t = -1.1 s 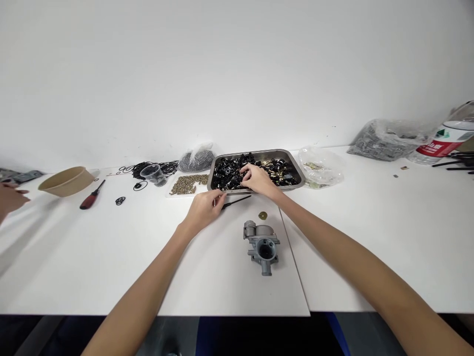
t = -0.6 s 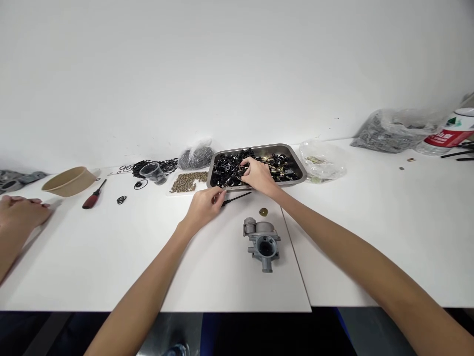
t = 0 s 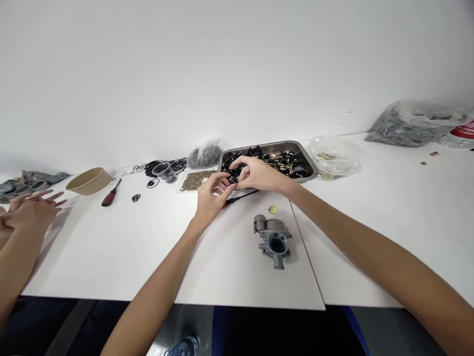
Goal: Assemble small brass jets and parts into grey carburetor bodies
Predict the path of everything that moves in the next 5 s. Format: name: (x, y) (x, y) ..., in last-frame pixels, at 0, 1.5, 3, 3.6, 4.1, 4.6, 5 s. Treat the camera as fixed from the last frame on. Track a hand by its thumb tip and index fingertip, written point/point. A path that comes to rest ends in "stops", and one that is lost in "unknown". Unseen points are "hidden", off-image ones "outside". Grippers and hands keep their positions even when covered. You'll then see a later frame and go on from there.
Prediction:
grey carburetor body: (274, 240) (271, 220) (274, 215) (274, 217) (273, 216) (275, 217) (278, 226)
brass shaft with black lever: (233, 179) (246, 196) (252, 198) (262, 212) (260, 211) (263, 212) (266, 226)
left hand: (235, 185)/(230, 176) (246, 192)/(242, 191) (251, 196)/(242, 193) (257, 209)/(255, 208) (257, 208)/(256, 206) (257, 210)/(257, 211) (238, 196)/(239, 198)
right hand: (239, 187)/(231, 170) (264, 195)/(262, 196) (271, 189)/(270, 190) (269, 191)/(267, 192) (268, 193)/(267, 193) (269, 191)/(267, 192) (265, 202)/(260, 204)

